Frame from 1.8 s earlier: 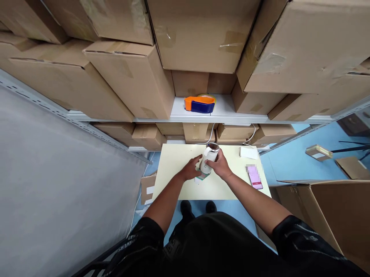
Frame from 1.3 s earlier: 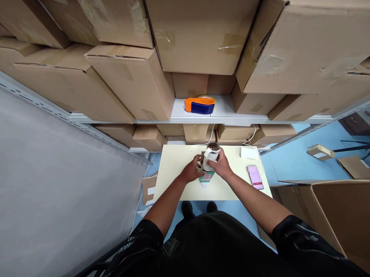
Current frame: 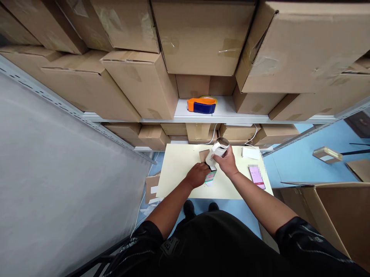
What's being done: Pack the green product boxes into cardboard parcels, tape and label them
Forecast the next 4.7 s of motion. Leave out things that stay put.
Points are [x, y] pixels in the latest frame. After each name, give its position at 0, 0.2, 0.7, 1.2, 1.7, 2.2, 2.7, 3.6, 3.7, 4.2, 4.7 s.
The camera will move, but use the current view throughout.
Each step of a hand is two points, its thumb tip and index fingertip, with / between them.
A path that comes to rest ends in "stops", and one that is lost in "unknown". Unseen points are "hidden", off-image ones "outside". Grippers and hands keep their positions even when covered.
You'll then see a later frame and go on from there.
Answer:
white cylindrical bottle: [217, 153] [217, 152] [216, 154] [217, 157] [212, 167] [211, 172] [210, 174] [209, 174] [209, 174] hidden hidden
left hand: [207, 174]/[210, 174] [210, 176]/[215, 171] [208, 175]/[218, 170] [208, 179]/[216, 174] [207, 180]/[208, 180] [204, 179]/[208, 166] [205, 181]/[210, 173] [206, 179]/[207, 168] [206, 179]/[205, 167] [205, 175]/[205, 169] [203, 171]/[202, 153]
right hand: [213, 155]/[219, 145] [213, 155]/[219, 145] [212, 156]/[219, 147] [215, 159]/[221, 150] [209, 173]/[212, 159] [209, 178]/[210, 164] [210, 179]/[209, 165] [214, 178]/[214, 170] [214, 177]/[213, 169] [212, 178]/[210, 170] [212, 177]/[209, 170]

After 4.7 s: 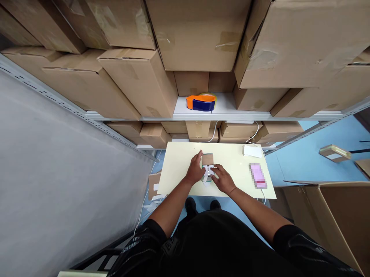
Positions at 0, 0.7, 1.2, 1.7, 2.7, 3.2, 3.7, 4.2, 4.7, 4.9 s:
left hand: [203, 169]/[202, 151] [205, 176]/[208, 172] [203, 179]/[208, 171] [205, 180]/[207, 169] [205, 177]/[207, 171] [206, 179]/[207, 173] [206, 179]/[209, 175] [206, 178]/[209, 177] [205, 182]/[209, 180] [204, 183]/[209, 181]

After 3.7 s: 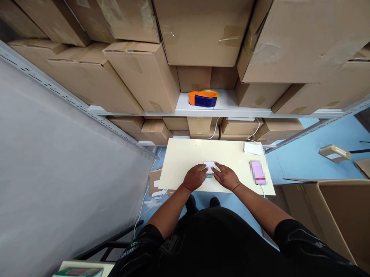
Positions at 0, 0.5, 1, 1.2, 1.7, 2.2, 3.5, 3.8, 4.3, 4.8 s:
left hand: [207, 174]/[209, 170] [207, 173]/[209, 172] [206, 177]/[209, 175] [205, 178]/[210, 176] [202, 176]/[204, 169] [203, 181]/[200, 164] [202, 170]/[198, 164] [201, 172]/[203, 161] [211, 173]/[215, 164] [210, 168]/[213, 162]
right hand: [214, 174]/[211, 168] [215, 174]/[211, 168] [213, 175]/[210, 169] [213, 175]/[210, 170] [212, 175]/[210, 168] [212, 176]/[207, 160] [222, 170]/[220, 169] [215, 174]/[215, 172] [216, 172]/[217, 162] [216, 166]/[218, 162]

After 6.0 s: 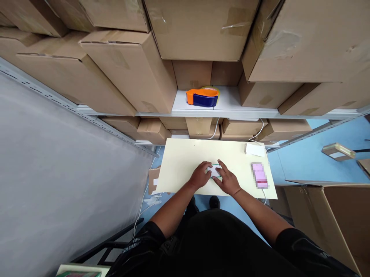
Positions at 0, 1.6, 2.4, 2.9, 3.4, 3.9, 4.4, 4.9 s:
green product box with white lid: [214, 172] [172, 151] [172, 142] [174, 143] stops
right hand: [215, 177]/[215, 169] [172, 156]/[171, 146] [172, 147]/[172, 134] [176, 150]/[177, 147] [176, 150]/[178, 146] [183, 158]/[186, 153] [194, 173]/[195, 169] [204, 174]/[203, 169]

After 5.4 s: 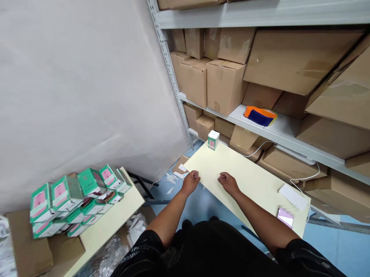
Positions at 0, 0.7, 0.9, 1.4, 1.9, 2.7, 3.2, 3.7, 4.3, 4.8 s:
left hand: [200, 178]/[199, 174] [172, 192]/[170, 188] [161, 201]/[159, 197] [130, 223]/[128, 217] [93, 250]/[92, 243] outside outside outside outside outside
right hand: [218, 178]/[219, 175] [191, 181]/[192, 178] [180, 185]/[181, 182] [152, 200]/[156, 195] [111, 222]/[120, 214] outside outside outside outside outside

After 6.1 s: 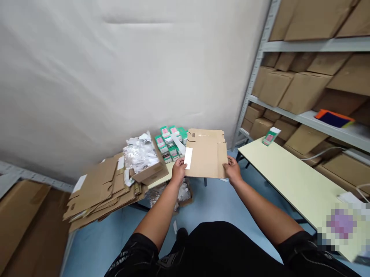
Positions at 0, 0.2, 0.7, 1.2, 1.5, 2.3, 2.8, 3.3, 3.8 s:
flattened cardboard carton with white label: [206, 154] [226, 152] [261, 148] [279, 153] [286, 159] [279, 167] [281, 165] [285, 159] [297, 157]
left hand: [187, 165]/[186, 159] [208, 160]/[207, 154] [240, 146]/[242, 143] [257, 146]/[260, 144] [264, 152]/[267, 150] [263, 157]/[264, 155] [269, 156]/[267, 155] [275, 149]/[273, 150] [290, 150]/[293, 151]
right hand: [223, 164]/[225, 157] [244, 164]/[246, 158] [275, 162]/[280, 160] [289, 169]/[294, 170] [299, 174]/[303, 175] unknown

